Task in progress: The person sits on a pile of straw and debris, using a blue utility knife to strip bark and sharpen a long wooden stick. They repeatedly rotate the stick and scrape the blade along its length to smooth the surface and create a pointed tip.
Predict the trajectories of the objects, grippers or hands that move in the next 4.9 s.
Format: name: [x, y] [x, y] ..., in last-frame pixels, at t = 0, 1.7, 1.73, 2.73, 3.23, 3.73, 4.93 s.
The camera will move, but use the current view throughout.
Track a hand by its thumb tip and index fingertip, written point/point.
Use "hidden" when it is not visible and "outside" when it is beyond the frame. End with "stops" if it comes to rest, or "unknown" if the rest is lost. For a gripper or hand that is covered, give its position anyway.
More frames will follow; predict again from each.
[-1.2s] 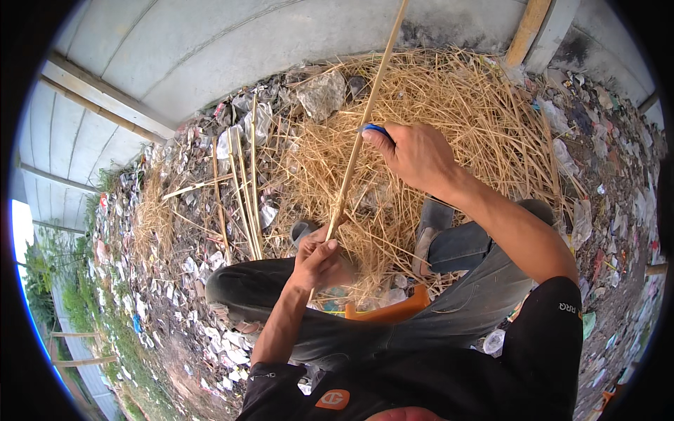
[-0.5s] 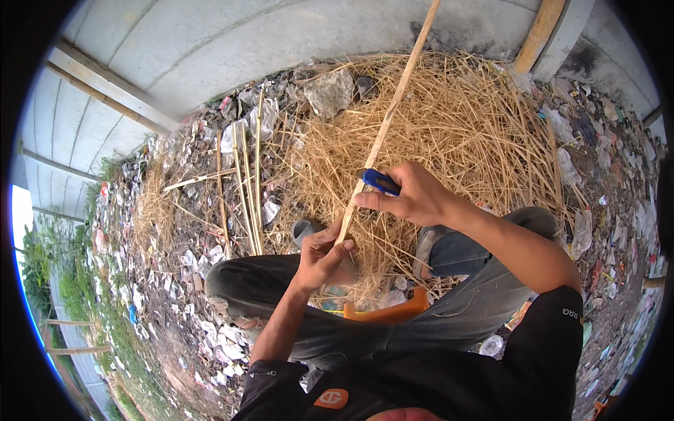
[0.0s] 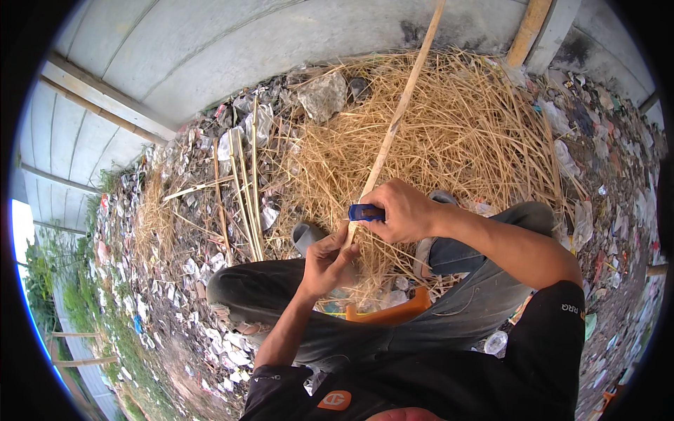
long bamboo stick: [386, 144] [409, 169] [409, 170] [359, 138] [341, 135] stops
blue utility knife: [371, 214] [371, 233] [371, 234] [375, 212] [365, 207] [359, 227] [359, 220]
left hand: [355, 249]/[352, 222] [351, 257]/[363, 254] [351, 257]/[362, 257] [350, 242]/[343, 217] [332, 234]/[335, 212] stops
right hand: [365, 222]/[375, 219] [377, 241]/[378, 228] [376, 246]/[376, 234] [354, 222]/[363, 212] [356, 222]/[367, 211] [349, 235]/[374, 227] [350, 230]/[377, 219]

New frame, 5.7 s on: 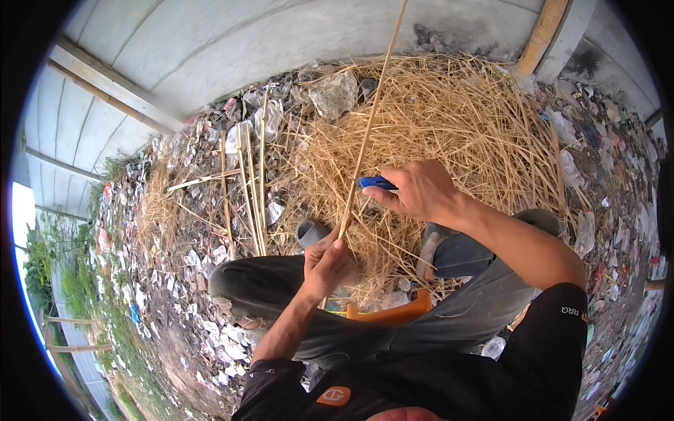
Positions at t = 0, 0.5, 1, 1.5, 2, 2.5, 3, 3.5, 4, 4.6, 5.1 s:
long bamboo stick: [366, 137] [381, 143] [405, 179] [370, 160] [387, 167] [386, 166] [363, 153] [354, 167] [432, 199] [317, 189] [344, 185]
blue utility knife: [381, 183] [412, 121] [479, 80] [460, 78] [425, 113] [406, 154] [378, 223] [377, 160] [528, 79] [380, 176] [370, 207]
left hand: [339, 239]/[349, 219] [344, 245]/[354, 224] [330, 309]/[340, 298] [316, 329]/[325, 308] [334, 312]/[341, 290] [362, 279]/[372, 251] [361, 239]/[357, 212] [358, 254]/[352, 227] [335, 350]/[339, 328] [317, 245]/[323, 217] [343, 241]/[350, 219]
right hand: [370, 193]/[396, 188] [393, 135]/[413, 142] [464, 73]/[477, 105] [446, 73]/[459, 98] [401, 122]/[414, 145] [377, 185]/[391, 182] [369, 234]/[392, 224] [373, 165]/[400, 164] [520, 67]/[522, 96] [365, 185]/[396, 191] [358, 215]/[388, 208]

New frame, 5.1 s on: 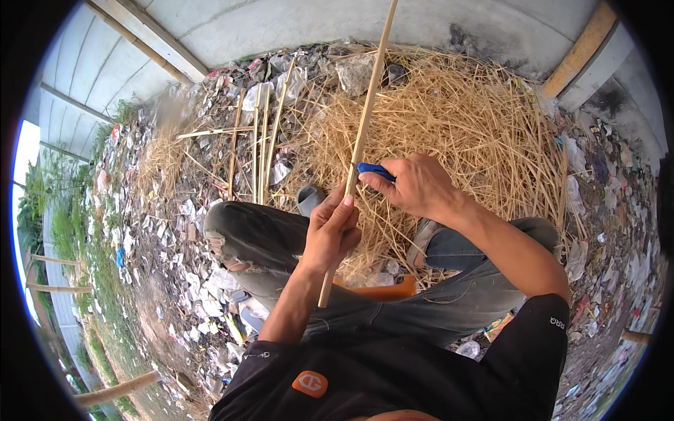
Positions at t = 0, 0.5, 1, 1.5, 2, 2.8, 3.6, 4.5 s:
long bamboo stick: [359, 145] [415, 180] [328, 121] [351, 107] [349, 105] [347, 203] [360, 162] [355, 158]
blue utility knife: [379, 172] [523, 78] [520, 96] [540, 116] [431, 146] [423, 169] [435, 129] [418, 54]
left hand: [348, 198]/[358, 180] [327, 304]/[339, 284] [303, 264]/[312, 239] [318, 263]/[329, 237] [362, 226]/[363, 192] [325, 229]/[336, 196] [353, 167]/[368, 169] [330, 207]/[347, 195]
right hand: [367, 175]/[395, 177] [507, 61]/[509, 89] [527, 58]/[490, 39] [555, 78]/[518, 34] [403, 144]/[412, 161] [426, 179]/[430, 176] [420, 134]/[438, 143] [383, 46]/[389, 63]

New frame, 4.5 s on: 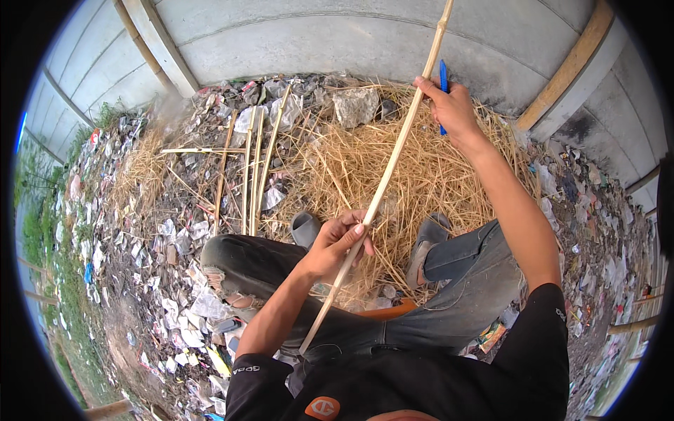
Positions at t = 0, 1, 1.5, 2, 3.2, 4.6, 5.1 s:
long bamboo stick: [385, 179] [369, 177] [371, 176] [378, 166] [400, 198] [395, 201] [421, 181]
blue utility knife: [443, 93] [486, 122] [532, 132] [428, 175] [537, 132] [437, 151] [495, 104]
left hand: [361, 224]/[373, 214] [357, 211]/[363, 208] [362, 196]/[370, 200] [366, 192]/[375, 201] [353, 275]/[353, 279] [392, 214]/[394, 202] [395, 225]/[400, 205]
right hand: [416, 82]/[416, 97] [496, 98]/[480, 123] [546, 102]/[542, 129] [423, 175]/[431, 187] [538, 118]/[529, 137] [426, 147]/[436, 158] [488, 101]/[493, 118]

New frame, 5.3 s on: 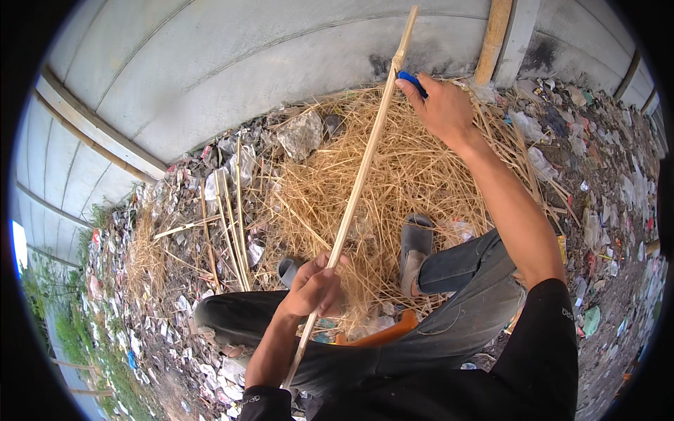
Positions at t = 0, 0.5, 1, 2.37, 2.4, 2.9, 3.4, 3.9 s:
long bamboo stick: [352, 202] [336, 207] [327, 220] [336, 237] [337, 237] [335, 239] [343, 241] [355, 241]
blue utility knife: [414, 83] [389, 112] [349, 170] [377, 147] [377, 145] [380, 134] [397, 139] [415, 111]
left hand: [329, 268]/[346, 262] [328, 240]/[347, 233] [322, 250]/[337, 247] [335, 259]/[336, 241] [337, 258]/[337, 240] [330, 255]/[339, 239] [341, 261]/[344, 241] [348, 270]/[352, 245]
right hand: [401, 86]/[421, 94] [374, 121]/[396, 115] [327, 187]/[347, 188] [361, 152]/[384, 170] [363, 150]/[387, 165] [371, 139]/[397, 147] [381, 143]/[380, 128] [392, 132]/[397, 133]

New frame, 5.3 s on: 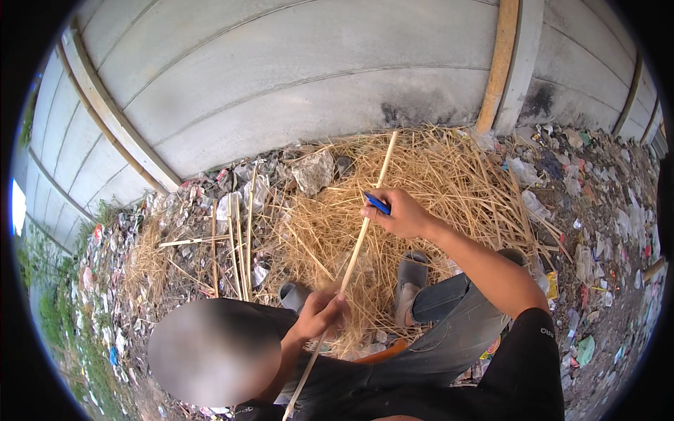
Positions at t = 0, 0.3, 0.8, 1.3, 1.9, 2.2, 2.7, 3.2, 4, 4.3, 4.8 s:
long bamboo stick: [349, 273] [342, 279] [349, 307] [302, 264] [324, 253] [340, 259] [344, 269] [355, 267] [335, 297] [332, 287] [329, 278]
blue utility knife: [379, 205] [369, 236] [380, 263] [410, 161] [344, 217] [362, 187] [367, 198] [389, 171] [376, 233] [418, 186] [387, 206]
left hand: [343, 296]/[349, 282] [341, 292]/[341, 277] [347, 312]/[353, 300] [304, 277]/[310, 265] [327, 231]/[334, 219] [345, 245]/[351, 236] [350, 258]/[354, 248] [349, 274]/[366, 260] [329, 311]/[342, 295] [321, 310]/[333, 294] [331, 294]/[323, 278]
right hand: [363, 213]/[378, 215] [362, 242]/[372, 231] [384, 267]/[389, 262] [388, 158]/[400, 169] [359, 227]/[362, 222] [376, 191]/[378, 194] [379, 197]/[384, 200] [380, 185]/[387, 186] [363, 247]/[364, 247] [398, 183]/[394, 197] [361, 222]/[379, 216]

